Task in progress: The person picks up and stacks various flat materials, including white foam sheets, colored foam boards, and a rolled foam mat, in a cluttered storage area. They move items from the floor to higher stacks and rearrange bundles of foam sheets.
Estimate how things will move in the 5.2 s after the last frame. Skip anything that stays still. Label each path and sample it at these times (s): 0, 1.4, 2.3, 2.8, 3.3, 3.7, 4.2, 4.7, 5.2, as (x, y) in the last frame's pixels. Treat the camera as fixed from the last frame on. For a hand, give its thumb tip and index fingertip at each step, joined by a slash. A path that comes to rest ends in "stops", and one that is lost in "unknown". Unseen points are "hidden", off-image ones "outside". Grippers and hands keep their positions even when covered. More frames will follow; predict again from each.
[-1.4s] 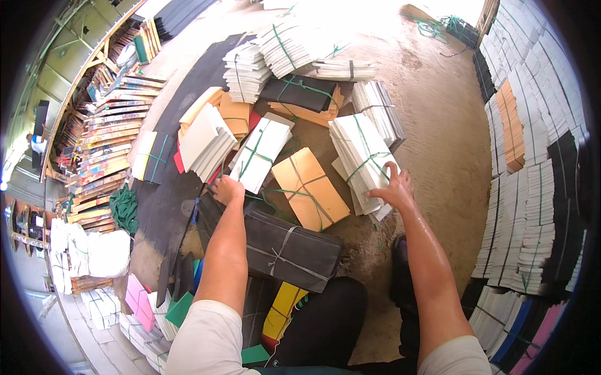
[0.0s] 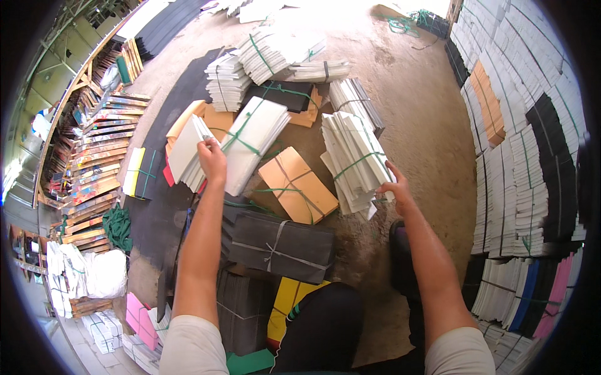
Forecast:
white and black foam bundle with green strap: (254, 142) (374, 193) (382, 231) (386, 232) (395, 219) (382, 217) stops
uneven white foam bundle with green strap: (356, 161) (424, 173) (421, 221) (416, 216) (425, 203) (413, 202) (405, 202) (418, 202) (429, 203)
left hand: (213, 138)/(210, 143) (349, 187)/(372, 183) (377, 238)/(375, 235) (389, 239)/(379, 234) (396, 229)/(385, 219) (389, 229)/(377, 221) (390, 233)/(379, 225) (375, 233)/(369, 232) (366, 232)/(367, 231)
right hand: (382, 190)/(385, 163) (428, 233)/(440, 207) (407, 253)/(421, 235) (420, 241)/(438, 222) (431, 237)/(450, 217) (418, 233)/(435, 213) (414, 231)/(432, 213) (437, 220)/(440, 214) (455, 223)/(449, 224)

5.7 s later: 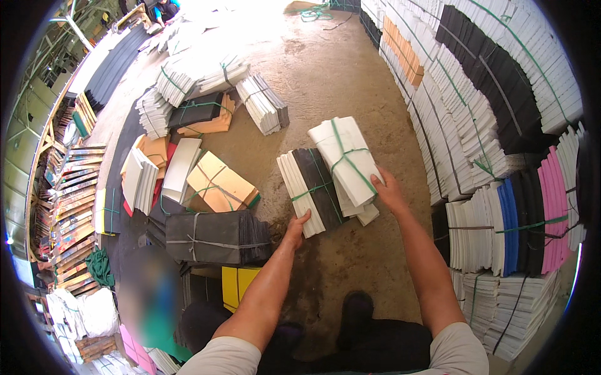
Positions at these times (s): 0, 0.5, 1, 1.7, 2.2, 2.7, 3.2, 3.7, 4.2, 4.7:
white and black foam bundle with green strap: (310, 190) (308, 190) (316, 177) (287, 167) stops
uneven white foam bundle with green strap: (347, 164) (341, 162) (348, 149) (348, 141) stops
loose white foam sheets: (181, 170) (181, 170) (181, 170) (181, 170) (181, 170) (185, 170) (185, 161) (136, 131) (182, 174) (151, 184)
left hand: (310, 209)/(307, 209) (302, 203)/(284, 199) (331, 197)/(320, 190) (209, 232)/(197, 210) (213, 232)/(197, 212) (213, 235)/(198, 215) (211, 232)/(199, 212) (209, 228)/(196, 210) (209, 224)/(192, 209) (205, 288)/(177, 283)
right hand: (373, 175)/(376, 166) (373, 174)/(378, 164) (380, 173)/(386, 178) (233, 207)/(233, 193) (190, 197)/(200, 192) (185, 194)/(197, 193) (180, 175)/(191, 176) (154, 147)/(158, 127) (213, 176)/(204, 158) (180, 183)/(169, 163)

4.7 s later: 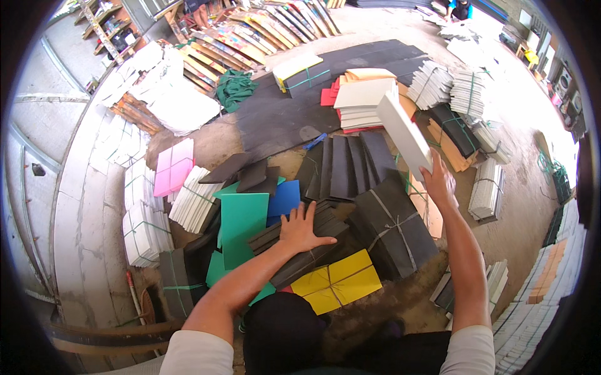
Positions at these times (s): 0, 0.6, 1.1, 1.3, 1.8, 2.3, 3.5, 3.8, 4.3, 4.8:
loose white foam sheets: (405, 136) (381, 114) (361, 131) stops
left hand: (333, 242)/(312, 203) (342, 238)/(324, 206) (341, 243)/(333, 241) (333, 278)/(324, 275) outside/(205, 361) (114, 371)/(130, 367) (86, 344)/(99, 349) (76, 323)/(91, 329) (58, 287)/(67, 292) (44, 220)/(51, 224)
right hand: (423, 169)/(434, 148) (389, 128)/(405, 115) (397, 199)/(401, 189) (414, 248)/(418, 236) (420, 366)/(435, 326) outside/(368, 367) (125, 305)/(135, 273) (122, 303)/(135, 271) (61, 227)/(75, 206) (57, 130)/(67, 125)

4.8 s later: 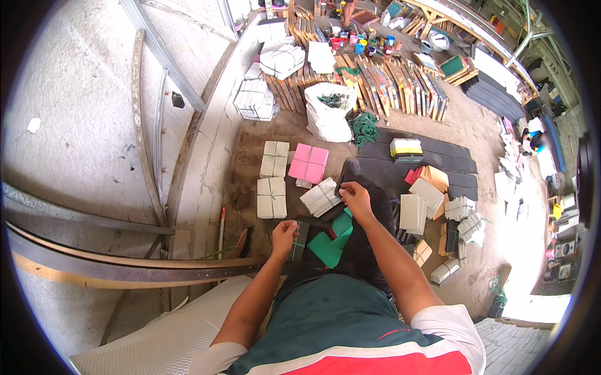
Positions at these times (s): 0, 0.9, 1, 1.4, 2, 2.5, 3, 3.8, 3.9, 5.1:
thick white foam bundle with dark strap: (282, 60) (282, 60) (282, 60) (282, 60) (282, 62) (285, 65) (294, 60) stops
left hand: (295, 222)/(296, 223) (313, 97)/(314, 104) (305, 88)/(306, 94) (285, 82)/(286, 88) (268, 79)/(268, 84) (277, 71)/(266, 80) (283, 70)/(277, 77) (264, 61)/(262, 65) (259, 59)/(256, 63) (299, 70)/(292, 63)
right hand: (341, 191)/(342, 187) (329, 91)/(329, 90) (323, 86)/(323, 86) (305, 74)/(307, 75) (285, 66)/(290, 61) (287, 63)/(291, 65) (291, 55)/(295, 58) (294, 55)/(297, 54) (293, 54)/(295, 53) (285, 32)/(290, 33)

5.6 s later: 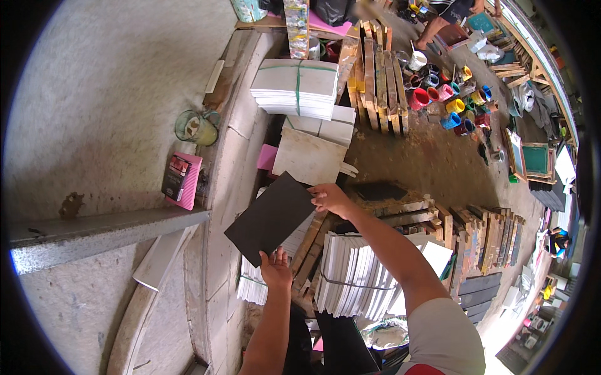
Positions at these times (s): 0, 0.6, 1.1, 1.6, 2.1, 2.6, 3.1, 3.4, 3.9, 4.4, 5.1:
black foam sheet: (270, 218) (283, 240) (284, 239) (283, 241) (277, 248) (258, 271) hidden hidden hidden hidden hidden
ribbed white foam bundle with green strap: (296, 87) (296, 87) (290, 95) (290, 101) (289, 110) (292, 159) (299, 249) (271, 253) (253, 254) (269, 256) (265, 270)
white foam bundle with gray strap: (324, 126) (324, 126) (324, 126) (324, 126) (324, 126) (324, 126) (324, 126) (324, 126) (324, 126) (315, 135) (395, 148)
left hand: (260, 254)/(266, 249) (273, 270)/(276, 268) (274, 269)/(276, 267) (274, 271)/(276, 269) (270, 277)/(274, 275) (271, 290)/(268, 288) (289, 261)/(272, 257) (257, 261)/(257, 273) (233, 272)/(236, 292) (256, 284)/(252, 300) (248, 282)/(251, 295)
right hand: (311, 199)/(307, 189) (306, 84)/(314, 70) (305, 92)/(312, 79) (304, 93)/(305, 85) (297, 104)/(306, 103) (302, 158)/(312, 160) (276, 263)/(282, 257) (286, 193)/(289, 183) (325, 134)/(335, 118) (319, 139)/(328, 138) (406, 146)/(414, 158)

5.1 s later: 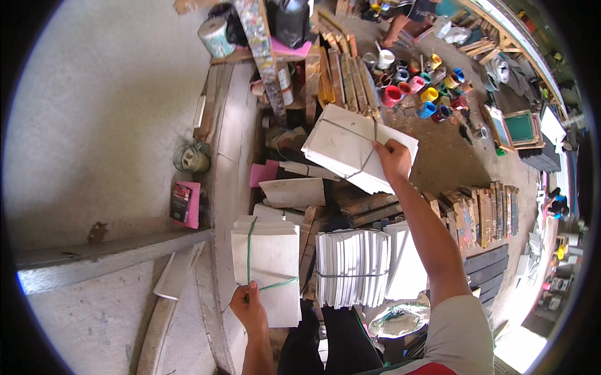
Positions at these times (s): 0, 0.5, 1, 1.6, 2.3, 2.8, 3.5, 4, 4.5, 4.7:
ribbed white foam bundle with green strap: (267, 270) (290, 309) (367, 372) outside outside outside outside outside outside outside
white foam bundle with gray strap: (360, 148) (505, 358) hidden outside hidden hidden hidden hidden outside outside
left hand: (253, 281)/(257, 293) (271, 315)/(273, 320) (368, 370)/(352, 371) outside outside outside outside outside outside outside
right hand: (375, 144)/(385, 153) (448, 262)/(449, 276) outside outside outside outside outside outside outside outside

